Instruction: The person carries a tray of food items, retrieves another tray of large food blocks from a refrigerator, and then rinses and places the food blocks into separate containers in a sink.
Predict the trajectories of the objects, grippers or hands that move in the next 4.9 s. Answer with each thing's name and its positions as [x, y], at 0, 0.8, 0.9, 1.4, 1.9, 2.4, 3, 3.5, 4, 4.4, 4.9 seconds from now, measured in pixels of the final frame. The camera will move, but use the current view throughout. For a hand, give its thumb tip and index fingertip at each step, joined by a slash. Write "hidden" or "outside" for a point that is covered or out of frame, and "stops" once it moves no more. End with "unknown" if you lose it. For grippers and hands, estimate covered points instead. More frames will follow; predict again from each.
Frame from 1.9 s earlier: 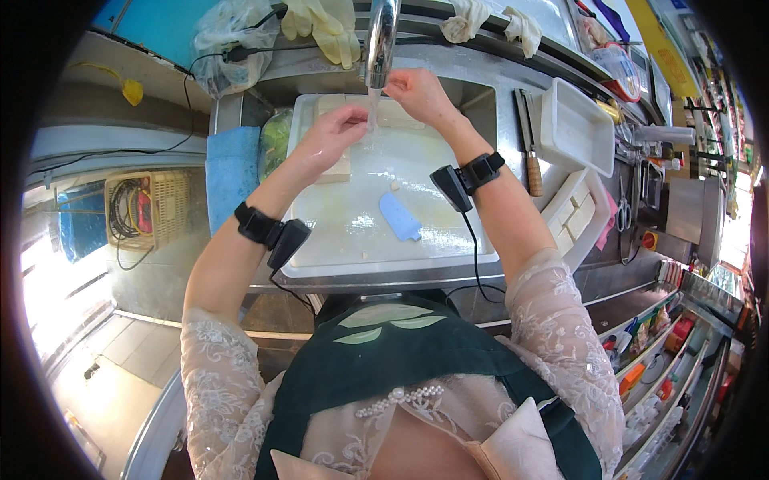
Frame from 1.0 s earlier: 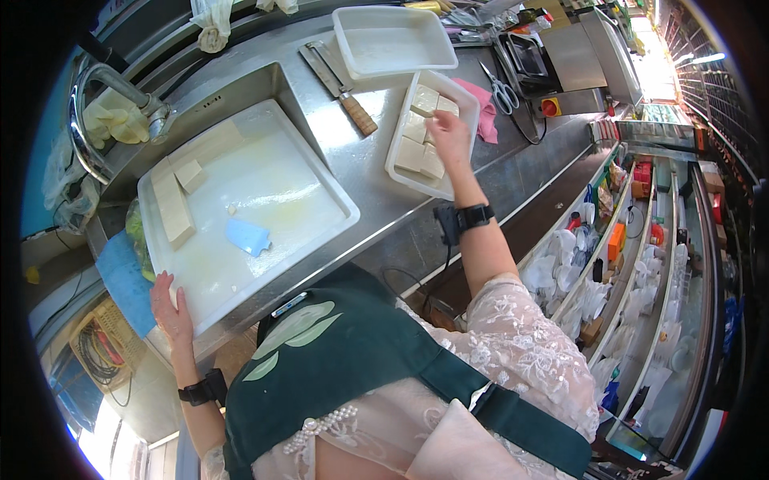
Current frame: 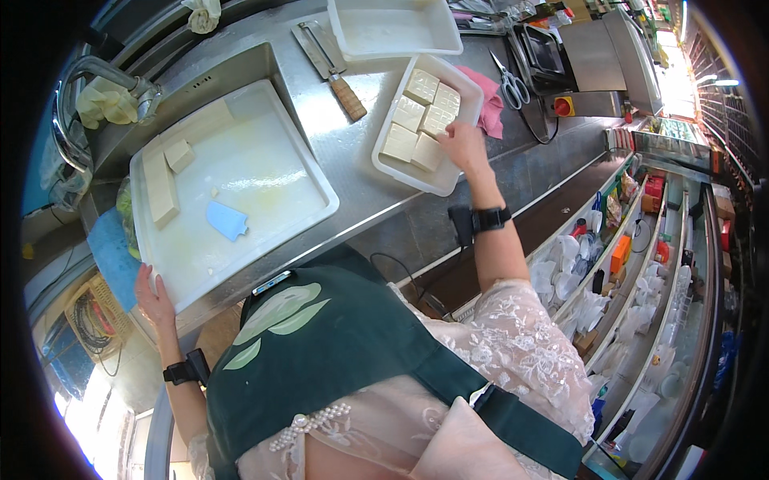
white tofu block: [407, 114] [407, 114] [407, 114] [407, 114] [405, 108] [406, 109] [419, 114] [263, 122] [197, 173] [198, 167] [188, 174]
right hand: [441, 133]/[445, 132] [408, 146]/[416, 133] [400, 146]/[407, 130] [396, 157]/[408, 133] [400, 112]/[408, 94] [401, 118]/[409, 99] [415, 119]/[417, 103] [266, 124]/[259, 106] [198, 182]/[190, 168] [202, 158]/[204, 137] [186, 172]/[187, 157]

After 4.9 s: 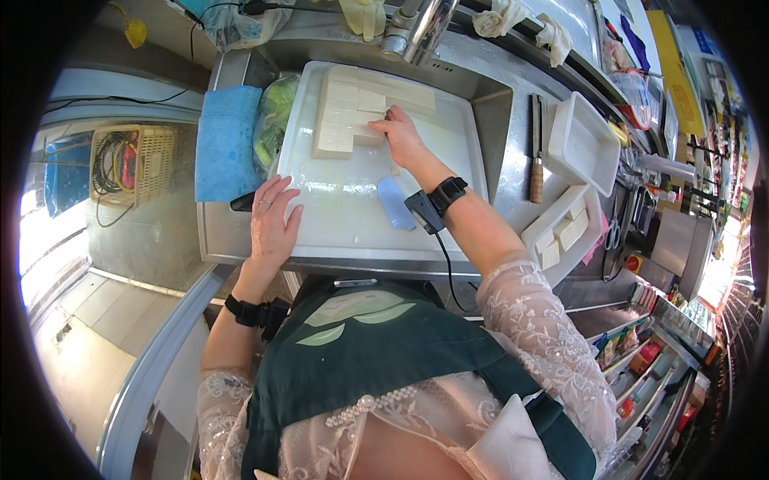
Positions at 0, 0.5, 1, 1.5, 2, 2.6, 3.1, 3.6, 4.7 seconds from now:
white tofu block: [544, 241] [544, 241] [541, 237] [542, 238] [565, 241] [401, 112] stops
left hand: [296, 208]/[295, 193] [287, 203]/[286, 189] stops
right hand: [369, 125]/[371, 110] [497, 168]/[504, 146] [532, 234]/[549, 218] [531, 242]/[544, 226] [559, 239]/[567, 228] [399, 101]/[402, 102] [396, 116]/[406, 114] [392, 118]/[398, 116] [407, 123]/[405, 105]

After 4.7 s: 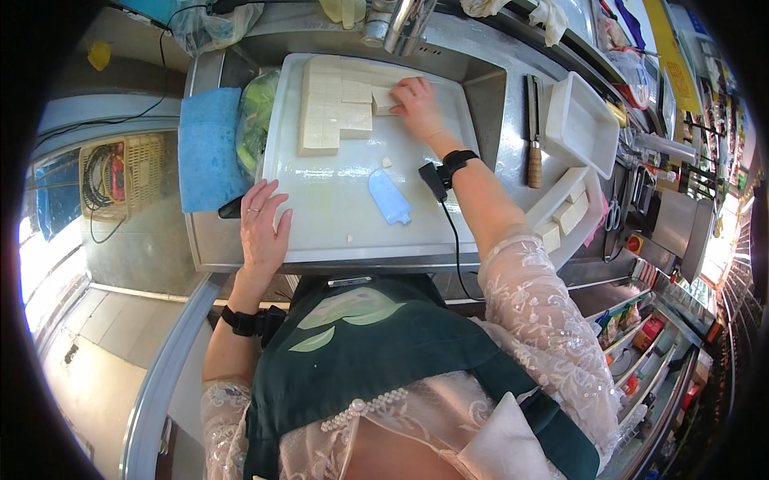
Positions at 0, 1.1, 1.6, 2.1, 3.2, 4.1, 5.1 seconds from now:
right hand: [394, 110]/[391, 92] [372, 112]/[404, 98] [388, 123]/[390, 93] [383, 120]/[401, 100] [526, 194]/[532, 180] [562, 180]/[573, 166] [573, 195]/[583, 185]

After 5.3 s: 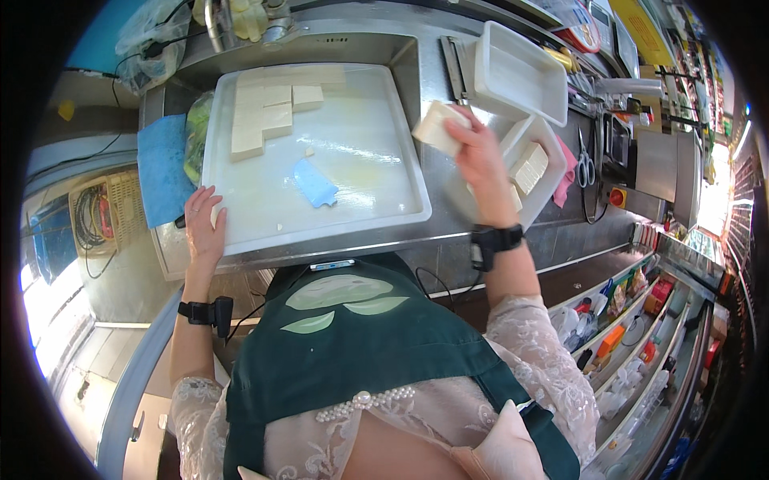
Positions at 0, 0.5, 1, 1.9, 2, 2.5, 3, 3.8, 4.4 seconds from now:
white tofu block: [441, 128] [347, 109] [278, 184] [261, 206] [259, 208] [264, 205] [258, 203] [252, 175] [240, 178]
white tofu block: [536, 157] [536, 157] [536, 157] [532, 152] [531, 150] [529, 151] [516, 128] [291, 119] [285, 109]
left hand: [219, 211]/[218, 200] [225, 213]/[222, 201] [272, 174]/[281, 154] [256, 196]/[260, 179] [255, 198]/[259, 181] [259, 196]/[262, 178] [262, 192]/[258, 179] [258, 174]/[253, 158] [223, 98]/[219, 79]
right hand: [448, 121]/[448, 106] [353, 97]/[352, 95] [288, 174]/[291, 164] [528, 146]/[536, 150] [526, 144]/[534, 143] [527, 149]/[537, 147] [533, 124]/[528, 109] [287, 107]/[289, 95] [279, 97]/[280, 85]

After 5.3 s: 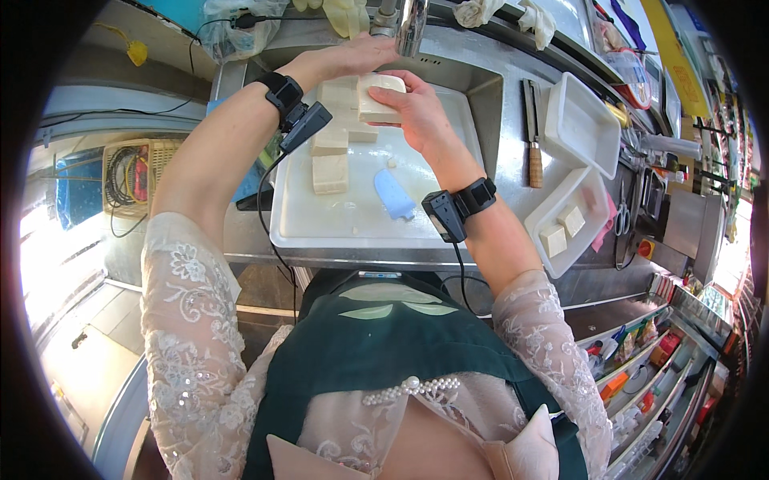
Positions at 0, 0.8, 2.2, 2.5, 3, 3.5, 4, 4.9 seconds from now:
white tofu block: [330, 174] hidden [342, 172] [339, 172] [333, 174] [337, 183] [329, 177] [341, 193]
white tofu block: [381, 100] [399, 115] [386, 100] [385, 101] [384, 101] [382, 100] [383, 101] [390, 108]
left hand: [402, 59]/[402, 52] [389, 90]/[390, 88] [352, 188]/[327, 157] [340, 188]/[324, 157] [330, 190]/[322, 156] [328, 204]/[342, 159] [330, 196]/[315, 161] [372, 159]/[355, 120]
right hand: [374, 88]/[376, 78] [386, 110]/[394, 94] [384, 96]/[388, 79] [383, 95]/[385, 79] [381, 96]/[384, 80] [379, 95]/[383, 80] [380, 96]/[383, 81] [388, 101]/[393, 86]

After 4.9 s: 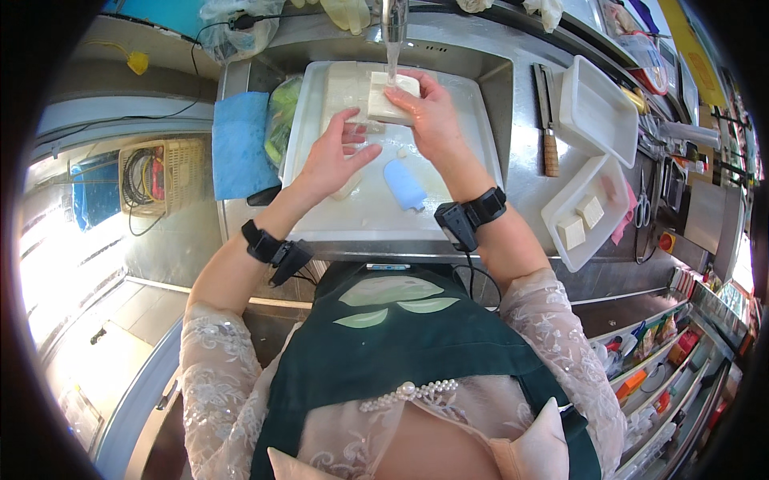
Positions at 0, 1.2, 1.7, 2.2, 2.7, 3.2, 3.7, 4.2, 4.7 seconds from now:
white tofu block: [347, 186] hidden [332, 174] [365, 174] [404, 149] [432, 122] [433, 118] [440, 120] [440, 120]
white tofu block: [392, 98] [369, 126] [307, 131] [328, 151] [338, 160] stops
left hand: [377, 150]/[358, 113] [362, 135]/[361, 119] [298, 133]/[299, 116] [320, 144]/[320, 141] [331, 161]/[312, 153] [342, 174]/[344, 134] [336, 168]/[336, 133] [394, 61]/[401, 73] [385, 49]/[388, 67]
right hand: [388, 91]/[394, 75] [379, 133]/[389, 121] [332, 197]/[349, 156] [368, 189]/[369, 156] [403, 164]/[411, 131] [426, 133]/[445, 114] [429, 126]/[443, 110] [370, 78]/[361, 72] [367, 79]/[363, 88]

